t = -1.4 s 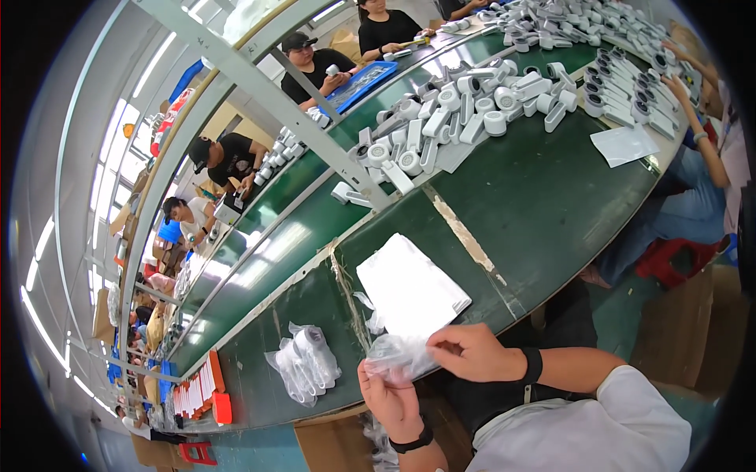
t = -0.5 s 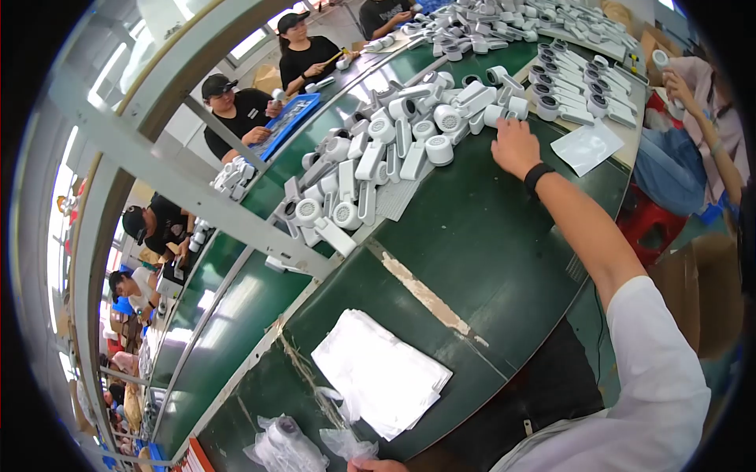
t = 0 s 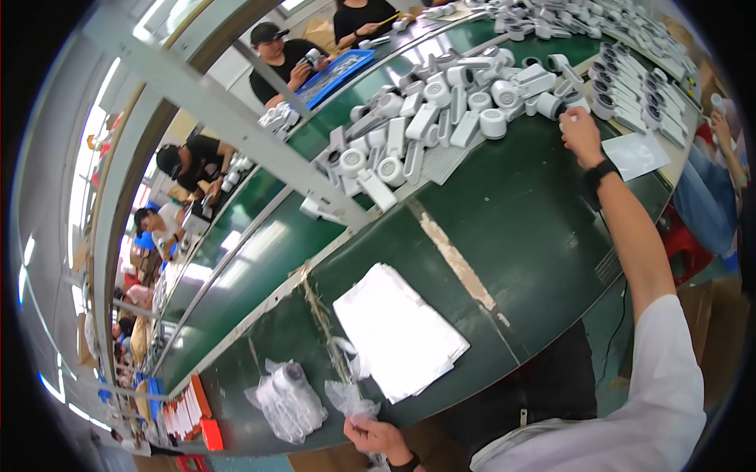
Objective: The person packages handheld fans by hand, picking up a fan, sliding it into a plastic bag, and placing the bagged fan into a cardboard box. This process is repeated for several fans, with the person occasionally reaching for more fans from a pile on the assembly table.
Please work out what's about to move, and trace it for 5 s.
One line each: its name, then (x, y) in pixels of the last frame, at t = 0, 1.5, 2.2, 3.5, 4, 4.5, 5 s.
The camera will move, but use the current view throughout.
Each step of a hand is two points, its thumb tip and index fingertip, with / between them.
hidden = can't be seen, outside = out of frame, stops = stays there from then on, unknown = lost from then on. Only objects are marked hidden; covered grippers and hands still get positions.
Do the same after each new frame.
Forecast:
clear plastic bag: (351, 401) (366, 397) (373, 412) (345, 406) (371, 409) (369, 396) (398, 397)
white handheld fan: (575, 105) (427, 459) (409, 446) (409, 428) (408, 428) (397, 429) (399, 424)
left hand: (353, 418)/(351, 414) (388, 424)/(384, 409) (393, 424)/(372, 411) (397, 422)/(378, 417) (381, 428)/(372, 424) (418, 426)/(420, 422) (411, 431)/(385, 408)
right hand: (562, 118)/(564, 116) (464, 433)/(434, 415) (450, 425)/(426, 402) (439, 418)/(424, 392) (434, 423)/(419, 402) (434, 418)/(424, 380) (434, 397)/(421, 376)

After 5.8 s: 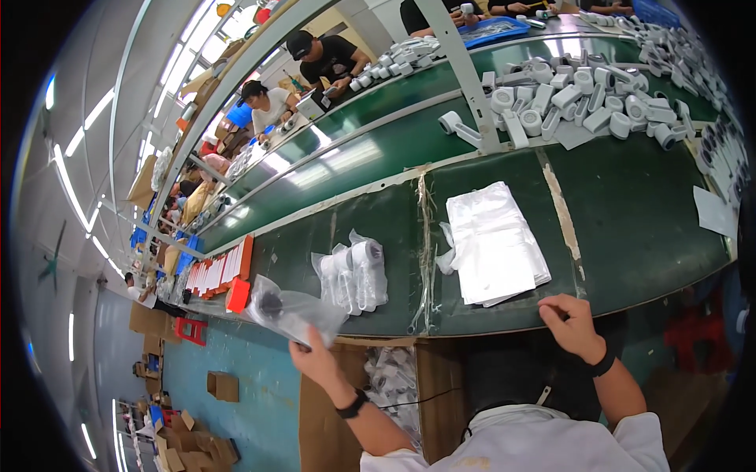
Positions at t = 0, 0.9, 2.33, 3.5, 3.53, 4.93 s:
clear plastic bag: (292, 313) (312, 284) (310, 282) outside outside hidden
white handheld fan: (287, 316) (314, 286) (314, 284) outside outside hidden
bunch of bagged white fans: (352, 274) (350, 272) (346, 269) (379, 460) (381, 461) hidden
left hand: (312, 327)/(305, 324) (368, 290)/(333, 286) (362, 290)/(333, 292) (398, 465)/outside (403, 467)/outside (374, 412)/(373, 410)
right hand: (543, 310)/(541, 305) (547, 304)/(547, 300) (553, 303)/(553, 300) (571, 286)/(569, 280) (572, 285)/(570, 278) (556, 297)/(556, 295)

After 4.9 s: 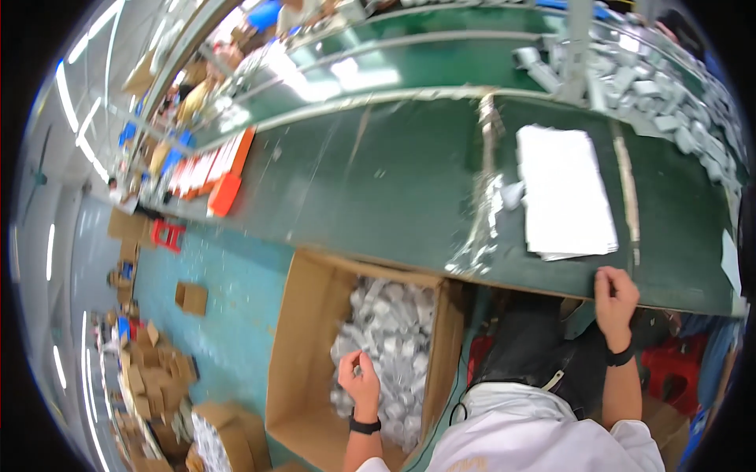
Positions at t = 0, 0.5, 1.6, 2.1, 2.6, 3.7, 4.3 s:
white handheld fan: (593, 90) (593, 90) (606, 87) (681, 230) (644, 280) (619, 212) (638, 208)
clear plastic bag: hidden hidden hidden hidden hidden (558, 224) (575, 232)
left hand: (365, 356)/(364, 354) (485, 218)/(482, 218) (484, 227)/(481, 229) (547, 233)/(544, 224) (562, 229)/(558, 226) (549, 204)/(542, 200) (575, 236)/(577, 225)
right hand: (603, 274)/(602, 272) (597, 285)/(599, 278) (600, 95)/(603, 101) (650, 259)/(645, 227) (615, 302)/(612, 294) (599, 239)/(602, 236) (615, 238)/(616, 231)

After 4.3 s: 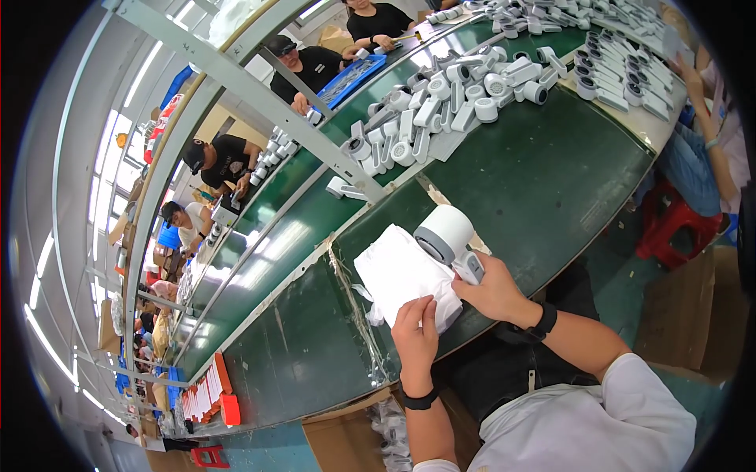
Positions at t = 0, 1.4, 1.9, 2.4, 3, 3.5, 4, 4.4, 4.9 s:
white handheld fan: (455, 247) (472, 306) (469, 299) (460, 284) (447, 294) (453, 281) (439, 289) (380, 303) (334, 347)
clear plastic bag: (431, 302) (427, 296) (442, 291) (456, 289) (443, 289) (452, 281) (439, 285) (376, 302) (329, 349)
clear plastic bag: hidden hidden hidden hidden hidden hidden (466, 343) (432, 354) (382, 352)
left hand: (433, 304)/(428, 297) (425, 311)/(423, 310) (459, 327)/(449, 324) (485, 349)/(476, 345) (453, 329)/(444, 323) (463, 331)/(459, 332) (443, 333)/(441, 328) (384, 346)/(393, 342) (346, 370)/(342, 378)
right hand: (456, 283)/(459, 272) (486, 315)/(470, 287) (476, 305)/(467, 284) (469, 297)/(471, 253) (459, 298)/(451, 282) (469, 275)/(458, 289) (462, 279)/(459, 270) (441, 335)/(439, 330) (468, 309)/(468, 305)

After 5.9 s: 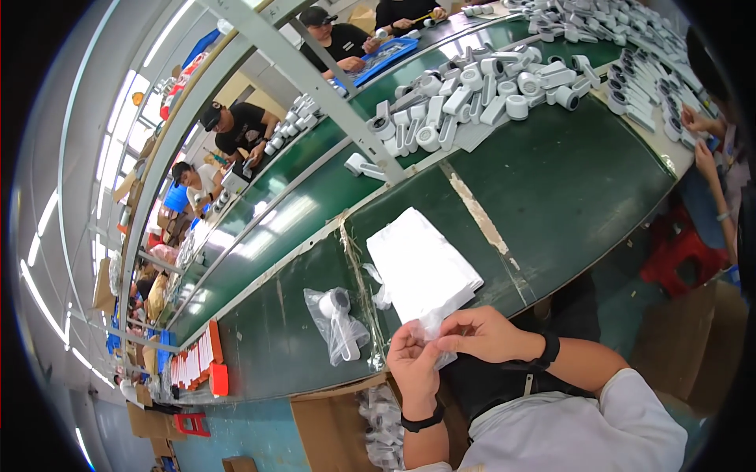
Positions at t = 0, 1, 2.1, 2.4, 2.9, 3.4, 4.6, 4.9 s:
clear plastic bag: (432, 336) (384, 345) (384, 341) (385, 341) (431, 323) (440, 319) (456, 293) (429, 298)
white handheld fan: (572, 96) (572, 96) (547, 112) (537, 167) (487, 347) (474, 337) (458, 288) (444, 304)
left hand: (436, 340)/(411, 319) (377, 349)/(364, 345) (373, 352)/(362, 350) (373, 351)/(367, 346) (411, 322)/(402, 310) (426, 328)/(425, 319) (446, 336)/(429, 319) (462, 336)/(446, 310)
right hand: (443, 345)/(438, 336) (547, 141)/(556, 125) (561, 121)/(555, 106) (553, 190)/(547, 168) (515, 353)/(483, 310) (502, 344)/(471, 300) (473, 307)/(467, 273) (470, 312)/(464, 291)

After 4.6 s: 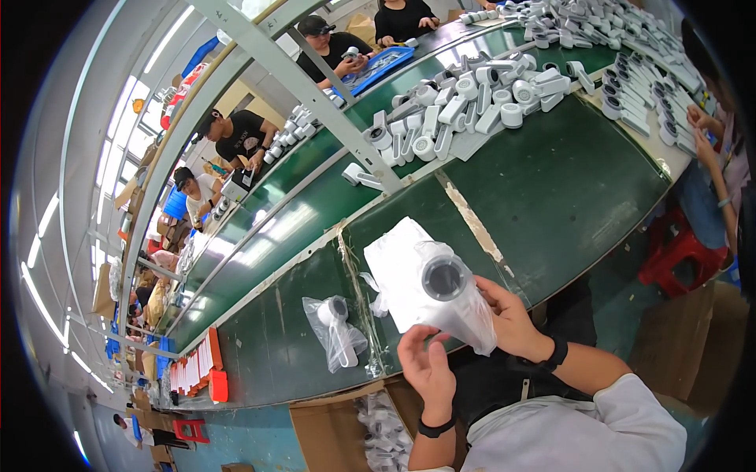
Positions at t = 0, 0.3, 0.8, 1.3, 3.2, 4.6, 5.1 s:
clear plastic bag: (452, 300) (426, 305) (342, 338) (303, 356) (312, 340) stops
white handheld fan: (455, 295) (440, 311) (345, 344) (307, 358) (316, 337) stops
left hand: (443, 342)/(426, 325) (458, 342)/(443, 316) (381, 358)/(368, 346) (321, 371)/(309, 375) (394, 328)/(393, 329) (457, 290)/(447, 293) (441, 289)/(439, 284)
right hand: (469, 313)/(463, 280) (466, 318)/(461, 298) (472, 328)/(473, 327) (488, 295)/(489, 295) (540, 124)/(530, 109) (532, 260)/(526, 238) (530, 259)/(524, 236)

